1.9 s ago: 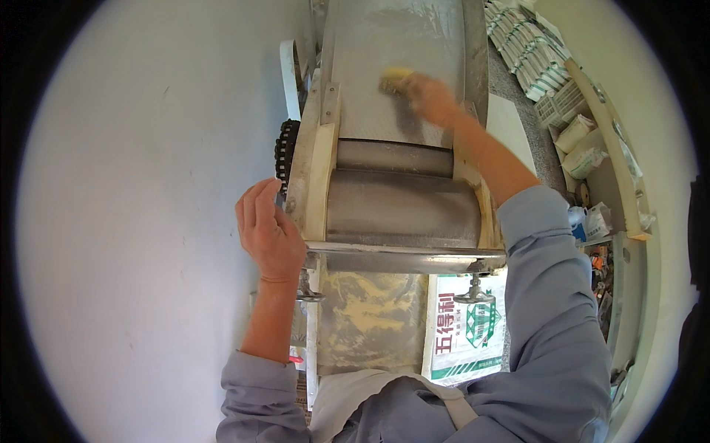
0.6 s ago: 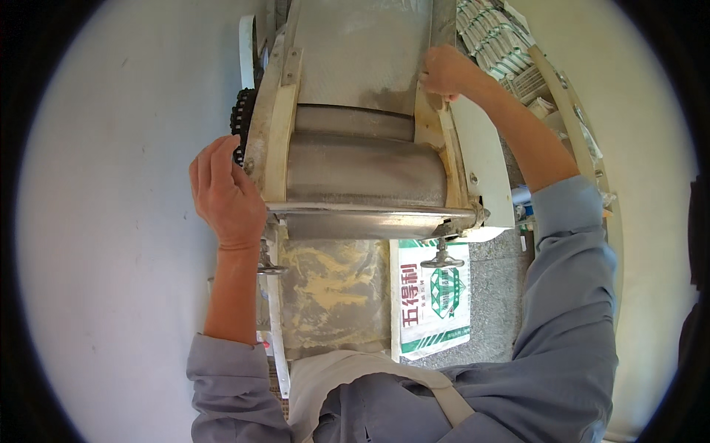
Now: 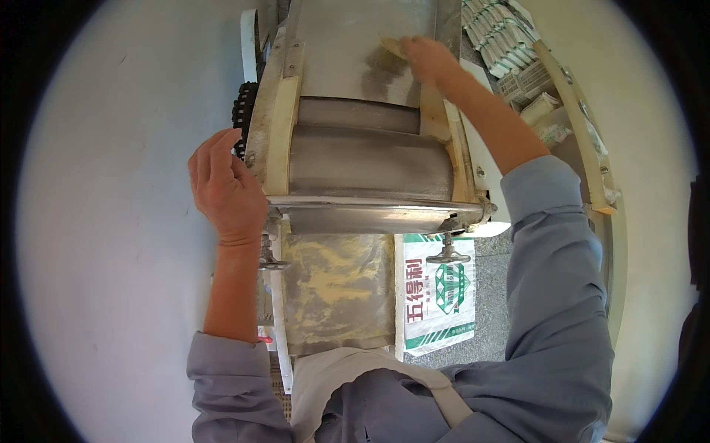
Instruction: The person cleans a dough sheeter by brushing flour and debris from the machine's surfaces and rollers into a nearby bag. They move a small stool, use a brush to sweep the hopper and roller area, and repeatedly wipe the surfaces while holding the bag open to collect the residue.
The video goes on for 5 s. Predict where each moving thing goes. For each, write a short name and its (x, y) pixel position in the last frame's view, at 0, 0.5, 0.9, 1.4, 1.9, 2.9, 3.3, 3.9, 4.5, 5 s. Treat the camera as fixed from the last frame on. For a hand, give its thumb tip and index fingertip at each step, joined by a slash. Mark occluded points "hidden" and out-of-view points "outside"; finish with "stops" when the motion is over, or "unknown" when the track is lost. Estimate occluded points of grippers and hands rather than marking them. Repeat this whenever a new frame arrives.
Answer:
yellow-bristled wooden hand brush: (394, 49) (389, 93) (334, 96) (415, 125) (443, 160) (348, 177) (356, 107) (376, 275) (318, 260) (369, 220)
left hand: (226, 160)/(237, 131) (225, 157)/(239, 133) (224, 155)/(237, 132) (225, 159)/(237, 133) (227, 154)/(240, 130) (231, 154)/(240, 131) (232, 152)/(240, 130) (235, 146)/(243, 125) stops
right hand: (403, 59)/(406, 50) (406, 105)/(397, 99) (354, 105)/(347, 97) (428, 116)/(418, 109) (481, 148)/(466, 135) (388, 171)/(369, 163) (373, 113)/(379, 108) (402, 294)/(403, 297) (326, 279)/(329, 295) (369, 244)/(364, 269)

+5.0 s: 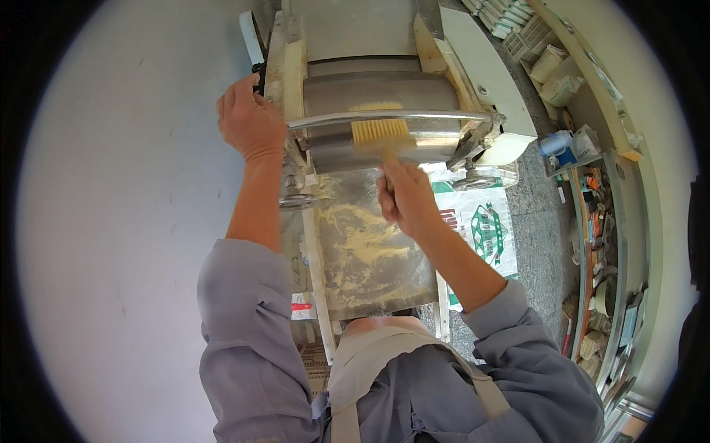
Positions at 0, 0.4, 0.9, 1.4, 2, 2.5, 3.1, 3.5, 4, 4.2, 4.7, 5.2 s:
yellow-bristled wooden hand brush: (383, 140) (381, 121) (435, 185) (404, 199) (422, 206) (463, 249) (460, 261) (484, 287) (430, 170) (423, 147) (390, 148) (379, 130)
flour-dusted metal tray: (371, 230) (371, 230) (371, 230) (371, 230) (371, 230) (371, 230) (370, 214) (372, 221) (371, 228) stops
left hand: (253, 96)/(257, 78) (250, 96)/(255, 77) (250, 95)/(256, 78) (249, 94)/(255, 76) (244, 90)/(246, 73) (328, 264)/(314, 249) (379, 306)/(380, 306) (383, 323)/(383, 323) (328, 278)/(315, 271) (316, 271)/(298, 262) (323, 250)/(299, 242) (319, 244)/(299, 238)
right hand: (387, 163)/(387, 189) (395, 148)/(396, 170) (444, 199)/(436, 218) (407, 215)/(400, 223) (422, 228)/(423, 232) (471, 257)/(473, 253) (475, 268)/(475, 265) (494, 299)/(496, 291) (446, 189)/(454, 181) (429, 164)/(437, 159) (399, 156)/(402, 148) (372, 131)/(376, 124)

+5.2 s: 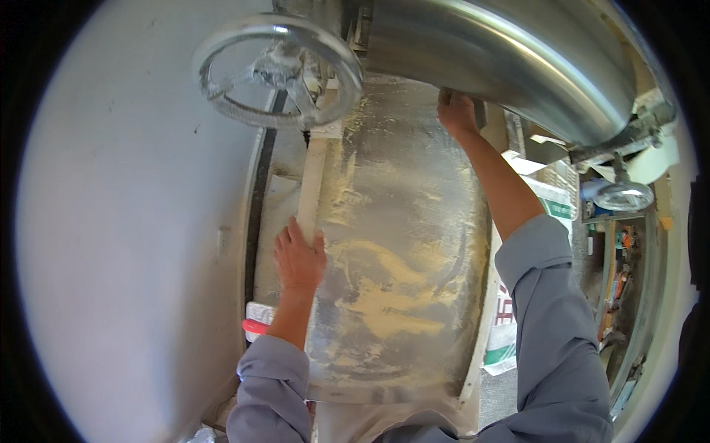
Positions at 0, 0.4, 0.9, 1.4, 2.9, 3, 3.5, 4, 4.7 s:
yellow-bristled wooden hand brush: (446, 95) (403, 96) (353, 101) (366, 157) (358, 76) (365, 69) (399, 77) (411, 203) (420, 77)
right hand: (437, 93)/(443, 87) (391, 70)/(396, 60) (355, 112)/(349, 99) (401, 159)/(392, 151) (375, 90)/(372, 78) (375, 85)/(373, 77) (410, 86)/(409, 80) (447, 204)/(439, 191) (428, 79)/(428, 69)

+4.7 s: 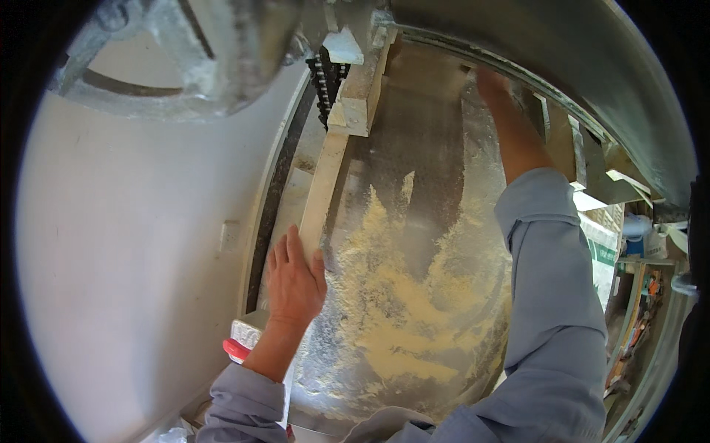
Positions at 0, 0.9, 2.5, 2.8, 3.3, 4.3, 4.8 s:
yellow-bristled wooden hand brush: (470, 73) (524, 137) (518, 77) (514, 84) (509, 98) (516, 73) (488, 80)
right hand: (479, 76)/(480, 65) (533, 148)/(530, 144) (518, 101)/(523, 99) (516, 85)/(519, 82) (525, 128)/(526, 119) (513, 94)/(521, 90) (506, 108)/(508, 100)

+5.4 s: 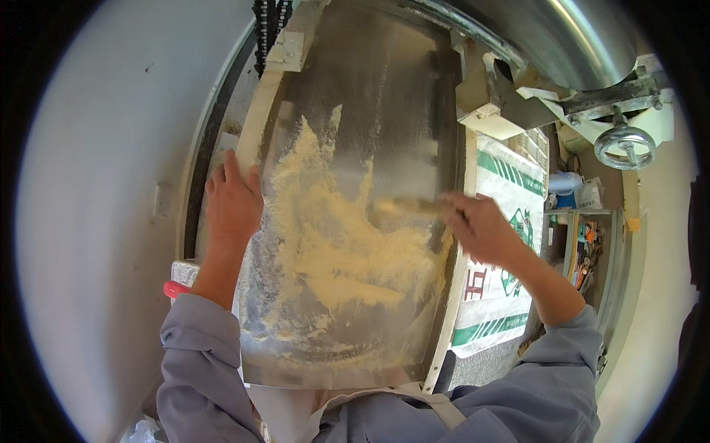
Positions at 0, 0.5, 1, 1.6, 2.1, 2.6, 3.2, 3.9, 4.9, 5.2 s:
yellow-bristled wooden hand brush: (408, 208) (410, 34) (393, 171) (462, 180) (400, 72) (317, 31) (265, 159) (250, 324) (255, 355) (254, 349)
left hand: (252, 170)/(228, 151) (253, 177)/(227, 156) (249, 172)/(226, 152) (177, 327)/(168, 319) (198, 361)/(192, 349) (209, 377)/(202, 364) (208, 363)/(197, 350) (205, 347)/(194, 336) stops
right hand: (449, 202)/(443, 190) (416, 48)/(420, 43) (436, 172)/(429, 164) (497, 203)/(483, 200) (400, 87)/(410, 75) (324, 45)/(327, 35) (283, 178)/(276, 160) (272, 342)/(263, 330) (271, 357)/(263, 347) (269, 357)/(266, 347)

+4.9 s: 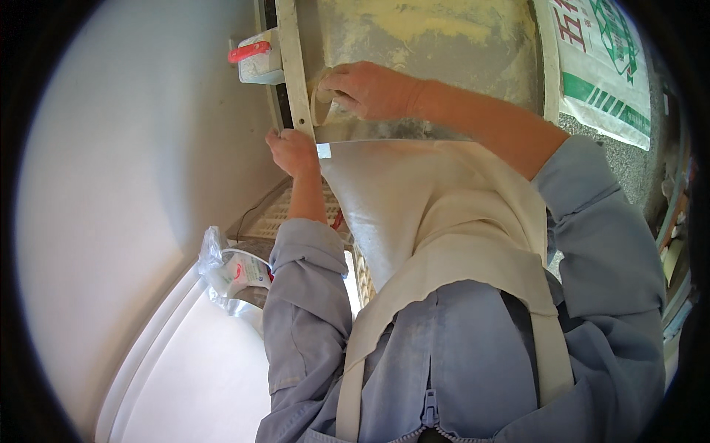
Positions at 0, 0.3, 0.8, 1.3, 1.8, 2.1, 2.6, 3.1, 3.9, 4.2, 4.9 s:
yellow-bristled wooden hand brush: (322, 97) (326, 102) (329, 98) (352, 73) (341, 21) outside outside (378, 1) (354, 13) outside outside
left hand: (282, 133)/(272, 130) (282, 131)/(273, 129) (284, 131)/(274, 130) (288, 131)/(277, 130) (293, 132)/(282, 131) (295, 135)/(283, 132) (297, 142)/(287, 136) (294, 135)/(282, 131) stops
right hand: (340, 98)/(331, 88) (345, 110)/(341, 99) (355, 110)/(346, 103) (377, 84)/(363, 75) (375, 10)/(366, 4) unknown

